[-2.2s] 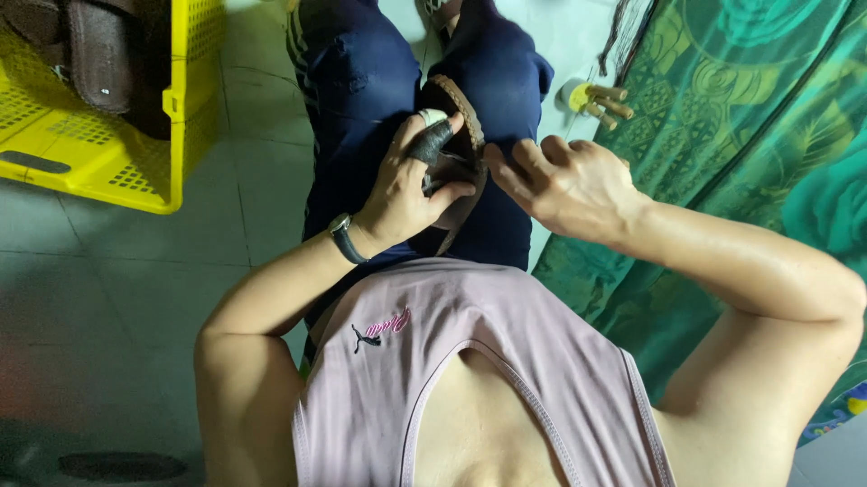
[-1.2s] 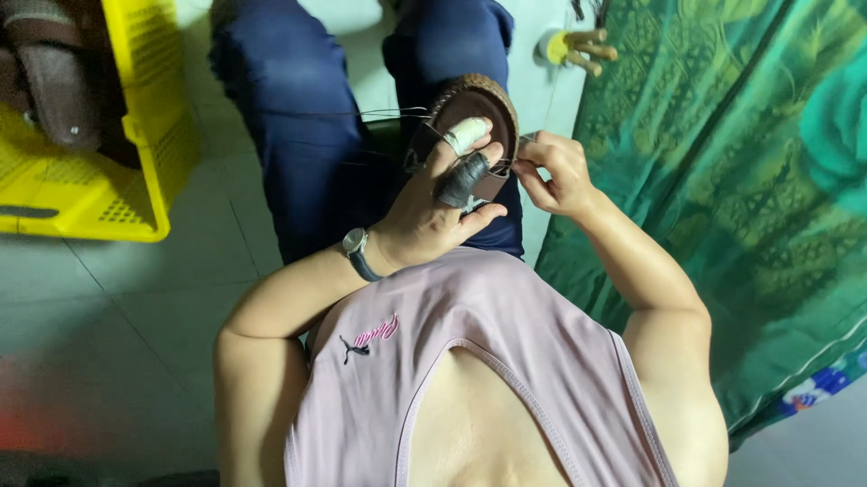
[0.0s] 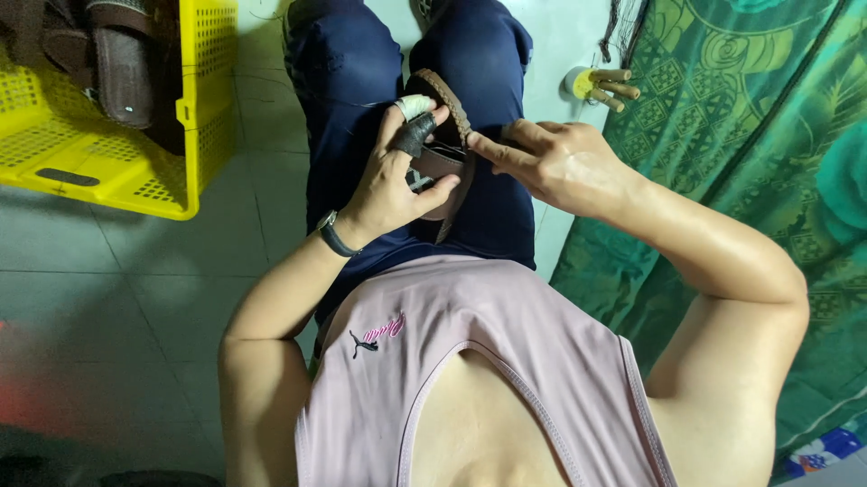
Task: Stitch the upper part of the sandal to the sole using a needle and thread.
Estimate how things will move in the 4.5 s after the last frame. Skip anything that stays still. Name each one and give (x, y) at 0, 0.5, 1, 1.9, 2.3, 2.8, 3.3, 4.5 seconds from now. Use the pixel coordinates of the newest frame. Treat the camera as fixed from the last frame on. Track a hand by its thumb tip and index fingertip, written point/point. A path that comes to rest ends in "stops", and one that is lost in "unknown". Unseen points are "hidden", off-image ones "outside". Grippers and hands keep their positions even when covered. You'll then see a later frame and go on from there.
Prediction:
brown sandal: (446, 157) (437, 134) (441, 138) (444, 140) (449, 140) (449, 140) (438, 144) (393, 132)
wooden-handled stitching awl: hidden hidden hidden (496, 128) hidden hidden hidden (427, 210)
dark stitching thread: (446, 154) (439, 142) (441, 138) (440, 139) (467, 140) (500, 141) hidden (449, 148)
left hand: (458, 179)/(449, 113) (459, 166)/(440, 99) (461, 167)/(445, 101) (433, 147)/(428, 126) (457, 164)/(455, 121) (478, 165)/(465, 109) (467, 172)/(459, 102) (412, 185)/(389, 133)
right hand: (494, 163)/(475, 140) (507, 141)/(462, 129) (495, 148)/(466, 126) (475, 149)/(474, 135) (513, 153)/(477, 133) (559, 153)/(534, 112) (617, 151)/(609, 151) (406, 216)/(408, 211)

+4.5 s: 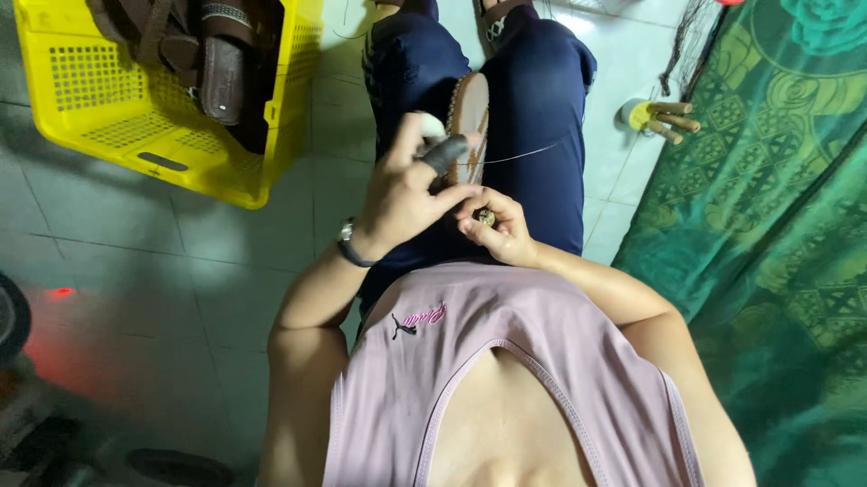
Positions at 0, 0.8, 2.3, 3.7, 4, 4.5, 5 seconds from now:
brown sandal: (467, 138) (460, 140) (444, 143) (446, 154) (441, 153) (431, 147) (448, 147)
wooden-handled stitching awl: (484, 216) (486, 214) hidden hidden hidden hidden (468, 125)
dark stitching thread: (518, 157) hidden hidden hidden hidden hidden (415, 153)
left hand: (477, 188)/(464, 138) (456, 182)/(438, 132) (454, 166)/(445, 104) (463, 178)/(452, 117) (459, 174)/(442, 135) (432, 166)/(422, 112) (393, 162)/(388, 165)
right hand: (464, 220)/(465, 216) (466, 218)/(464, 208) (486, 143)/(441, 126) (478, 166)/(453, 141) (489, 158)/(451, 137) (452, 153)/(428, 133) (460, 151)/(451, 134)

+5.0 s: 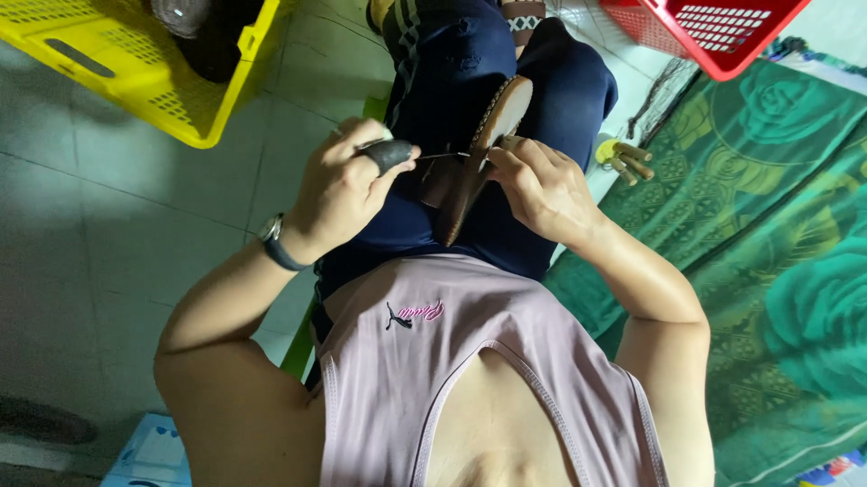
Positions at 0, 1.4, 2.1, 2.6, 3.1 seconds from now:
brown sandal: (477, 160) (485, 160) (486, 163) (497, 157) (507, 162)
wooden-handled stitching awl: (504, 143) (512, 144) (518, 157) (536, 179) (596, 202)
dark stitching thread: (439, 156) (459, 156) (455, 167) (492, 173) (526, 179)
left hand: (414, 160)/(405, 160) (437, 174)/(441, 172) (446, 176)/(440, 152) (499, 181)/(497, 149) (503, 181)/(501, 147)
right hand: (487, 167)/(485, 149) (486, 162)/(484, 151) (494, 178)/(485, 155) (520, 182)/(492, 157) (582, 211)/(557, 178)

